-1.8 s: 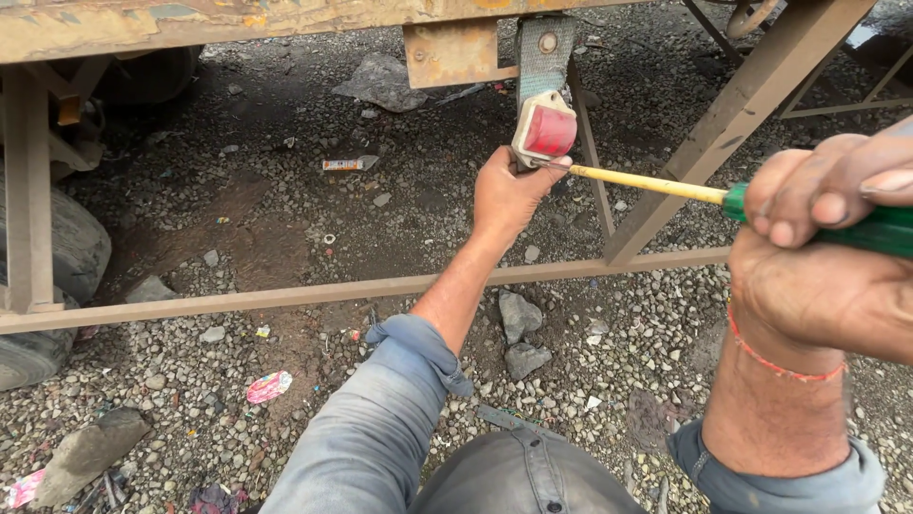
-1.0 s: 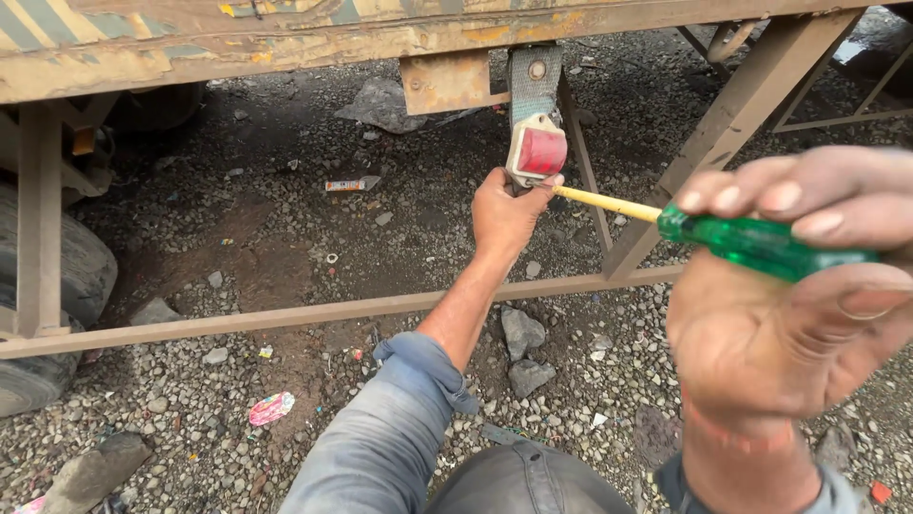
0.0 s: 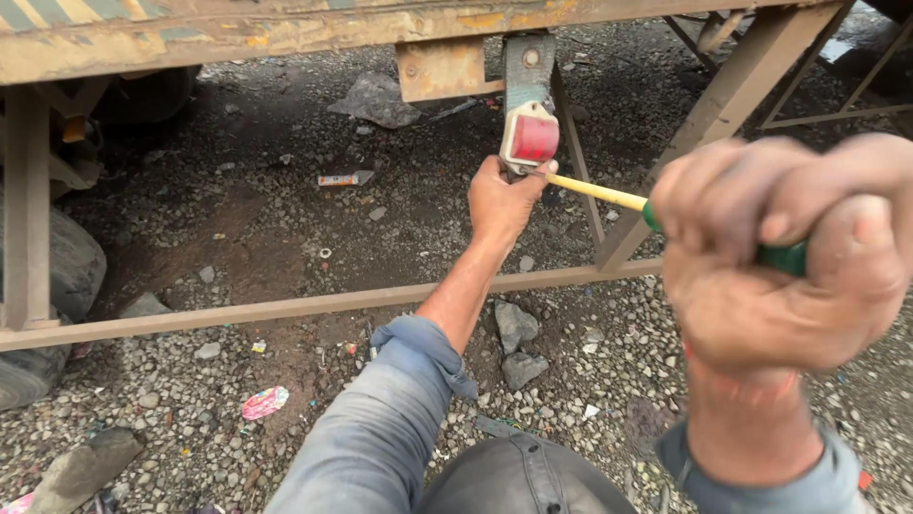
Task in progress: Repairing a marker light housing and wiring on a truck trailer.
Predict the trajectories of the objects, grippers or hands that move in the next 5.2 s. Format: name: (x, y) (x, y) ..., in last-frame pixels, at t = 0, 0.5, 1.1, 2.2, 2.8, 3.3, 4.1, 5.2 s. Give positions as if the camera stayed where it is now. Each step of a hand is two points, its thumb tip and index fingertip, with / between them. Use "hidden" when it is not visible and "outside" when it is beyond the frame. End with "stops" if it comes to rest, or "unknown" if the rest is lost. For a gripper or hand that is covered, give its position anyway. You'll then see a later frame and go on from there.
green-handled screwdriver with yellow shaft: (649, 208) (677, 200) (668, 240) (661, 219) (679, 221) (656, 225) (681, 216) (687, 264)
right hand: (819, 214)/(765, 221) (899, 258)/(823, 205) (843, 320)/(777, 274) (836, 305)/(765, 258) (890, 285)/(803, 259) (860, 268)/(776, 264) (880, 278)/(802, 244) outside/(821, 309)

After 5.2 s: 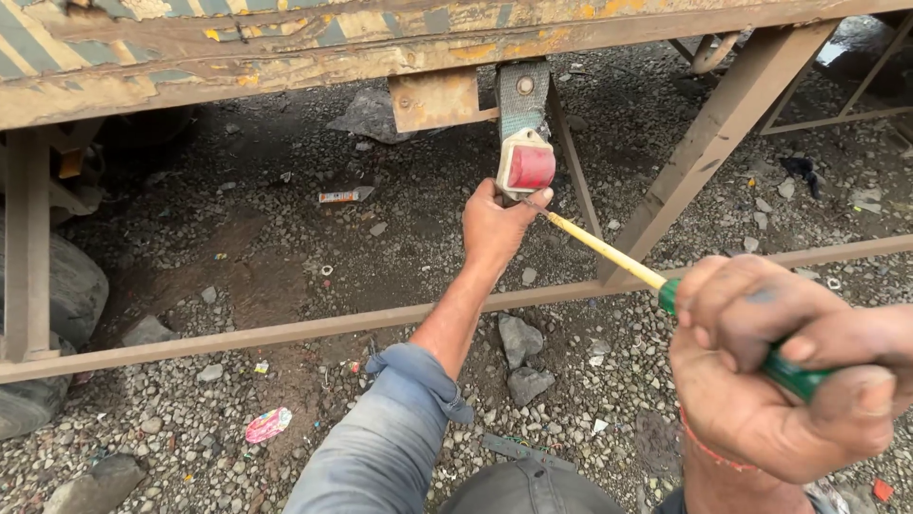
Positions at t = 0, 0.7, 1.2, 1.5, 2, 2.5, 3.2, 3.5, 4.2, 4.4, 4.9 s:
green-handled screwdriver with yellow shaft: (671, 290) (704, 259) (712, 257) (696, 263) (674, 258) (673, 247) (647, 255) (668, 253) (662, 246) (656, 251) (661, 253)
right hand: (900, 397)/(805, 337) outside/(835, 339) outside/(836, 281) (897, 293)/(826, 273) (887, 299)/(819, 284) (891, 290)/(812, 276) (877, 297)/(823, 283) outside/(803, 306) (900, 282)/(806, 261) (850, 290)/(788, 282) (881, 306)/(829, 255)

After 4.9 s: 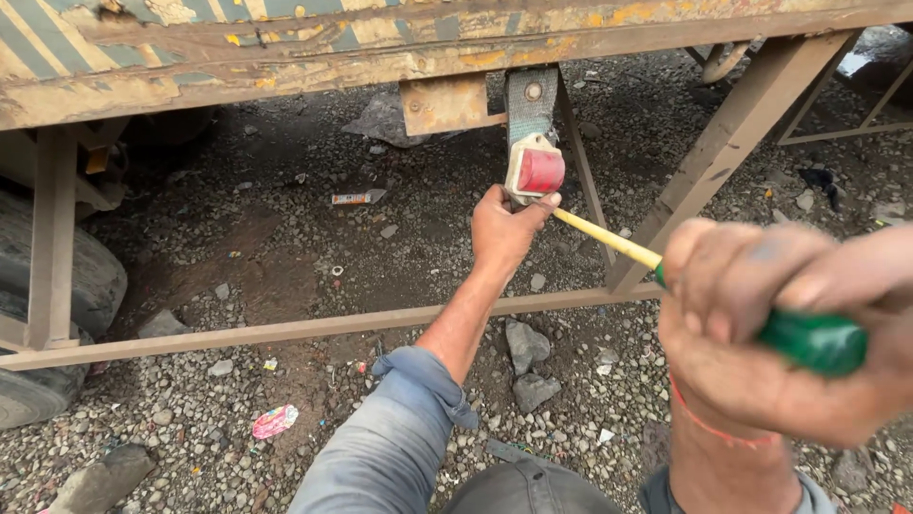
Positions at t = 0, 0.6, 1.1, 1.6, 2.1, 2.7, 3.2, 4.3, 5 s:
green-handled screwdriver with yellow shaft: (663, 267) (735, 242) (726, 288) (698, 245) (722, 275) (680, 274) (682, 261) (550, 188) (551, 225)
red marker light with cream housing: (536, 168) (536, 171) (539, 172) (538, 172) (538, 174) (536, 172) (537, 171) (521, 170) (518, 177)
grey woven rubber strap: (531, 111) (532, 113) (535, 114) (534, 115) (533, 117) (532, 117) (531, 115) (532, 114) (538, 137)
left hand: (555, 199)/(534, 200) (555, 200)/(534, 199) (557, 200)/(534, 201) (555, 201)/(534, 201) (556, 204)/(533, 203) (554, 201)/(533, 203) (555, 200)/(533, 202) (503, 190)/(520, 195) (528, 194)/(527, 199)
right hand: (882, 325)/(830, 274) (907, 296)/(815, 247) (863, 348)/(791, 298) (912, 400)/(827, 337) (900, 402)/(826, 367) outside/(800, 321) outside/(793, 309) (516, 185)/(543, 143) (528, 210)/(538, 209)

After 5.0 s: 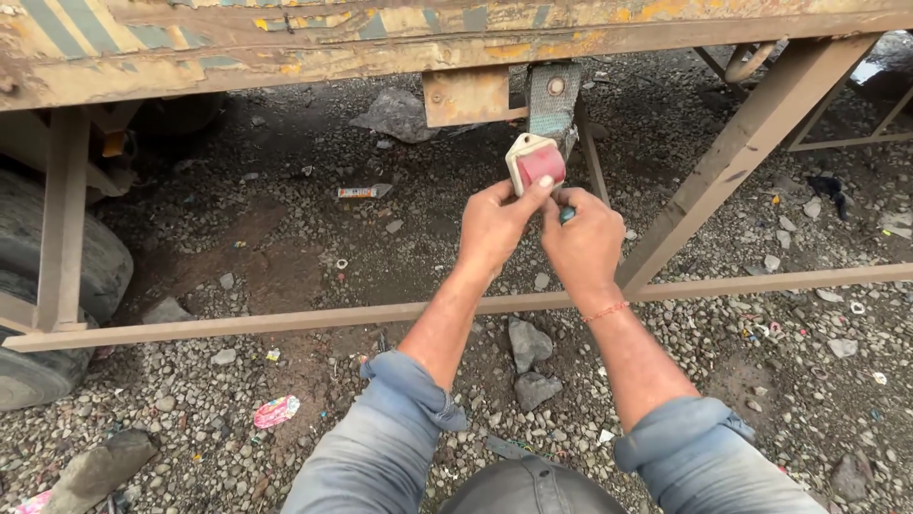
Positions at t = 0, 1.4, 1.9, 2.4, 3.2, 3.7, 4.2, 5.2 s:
green-handled screwdriver with yellow shaft: (566, 214) (583, 274) (591, 267) (590, 254) (591, 265) (627, 225) (612, 263) (605, 242)
red marker light with cream housing: (535, 164) (532, 226) (557, 221) (573, 221) (528, 226) (560, 209) (561, 237) (553, 233)
left hand: (546, 181)/(543, 187) (536, 222)/(525, 215) (537, 200)/(533, 212) (558, 190)/(550, 189) (512, 189)/(520, 181) (541, 162)/(553, 153) (531, 204)/(535, 209) (546, 211)/(546, 220)
right hand: (544, 199)/(554, 198) (545, 190)/(542, 207) (574, 200)/(571, 207) (583, 191)/(581, 198) (569, 208)/(569, 215) (595, 202)/(598, 205) (578, 196)/(575, 206) (571, 224)/(574, 232)

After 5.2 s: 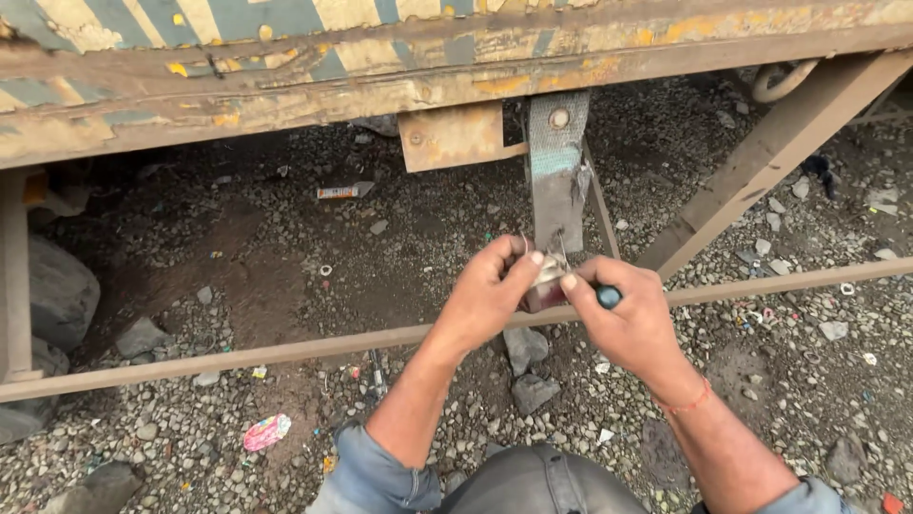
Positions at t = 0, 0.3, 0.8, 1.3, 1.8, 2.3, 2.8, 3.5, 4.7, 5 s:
green-handled screwdriver with yellow shaft: (609, 297) (621, 302) (617, 328) (610, 345) (625, 361) (765, 409) (579, 244) (543, 255) (563, 249) (565, 236)
red marker light with cream housing: (546, 283) (546, 280) (539, 276) (535, 277) (583, 340) hidden hidden hidden hidden hidden
grey woven rubber strap: (556, 171) (556, 171) (556, 171) (556, 171) (556, 171) (556, 171) (544, 155) (554, 147) stops
left hand: (537, 256)/(537, 261) (538, 262)/(537, 257) (534, 263)/(533, 248) (514, 256)/(525, 242) (506, 255)/(514, 245) (517, 196)/(532, 201) (511, 191)/(518, 201) (500, 221)/(511, 213) (525, 222)/(519, 213) (527, 221)/(525, 201)
right hand: (568, 276)/(571, 282) (577, 288)/(580, 296) (572, 317)/(578, 323) (555, 298)/(581, 258) (570, 373)/(586, 302) (721, 317)/(736, 306) (543, 232)/(556, 214) (503, 235)/(511, 225) (527, 235)/(530, 226) (545, 222)/(538, 214)

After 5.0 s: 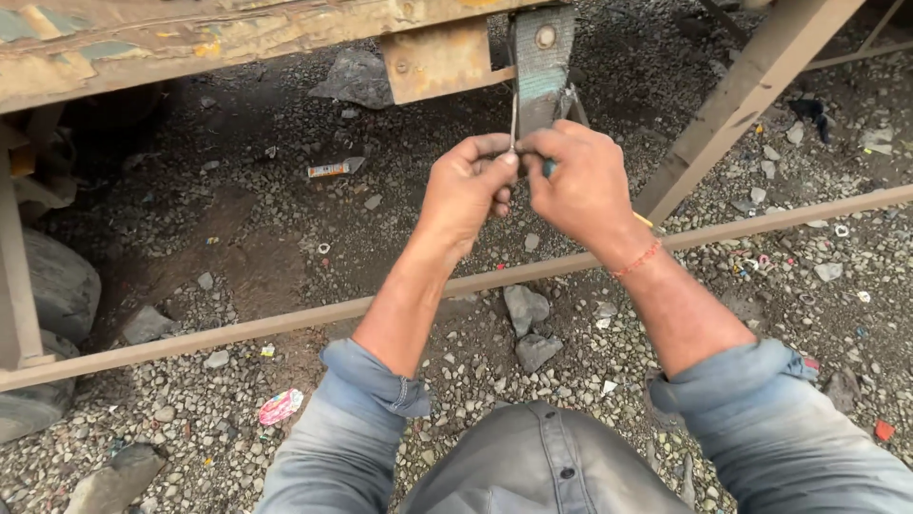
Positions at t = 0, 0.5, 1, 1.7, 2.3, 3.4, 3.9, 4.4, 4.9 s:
green-handled screwdriver with yellow shaft: (551, 168) (562, 172) (566, 199) (617, 265) (626, 266) (540, 242) (518, 149) (548, 159) (569, 149)
grey woven rubber strap: (542, 80) (542, 80) (542, 80) (542, 80) (542, 80) (505, 106) (473, 70) stops
white electrical wire: (514, 120) (515, 127) (516, 141) (508, 131) (476, 110) (485, 129) (482, 116) (515, 82) (526, 86)
left hand: (515, 161)/(512, 145) (505, 172)/(505, 151) (505, 195)/(509, 176) (474, 233)/(476, 223) (445, 134)/(454, 146) (485, 133)/(494, 128) (466, 129)/(474, 129) (459, 123)/(468, 125) (468, 131)/(471, 141)
right hand: (531, 157)/(524, 150) (538, 163)/(536, 158) (533, 192)/(534, 186) (584, 265)/(581, 256) (562, 211)/(564, 214) (543, 157)/(542, 165) (497, 116)/(490, 96) (525, 76)/(529, 78) (578, 55)/(573, 69)

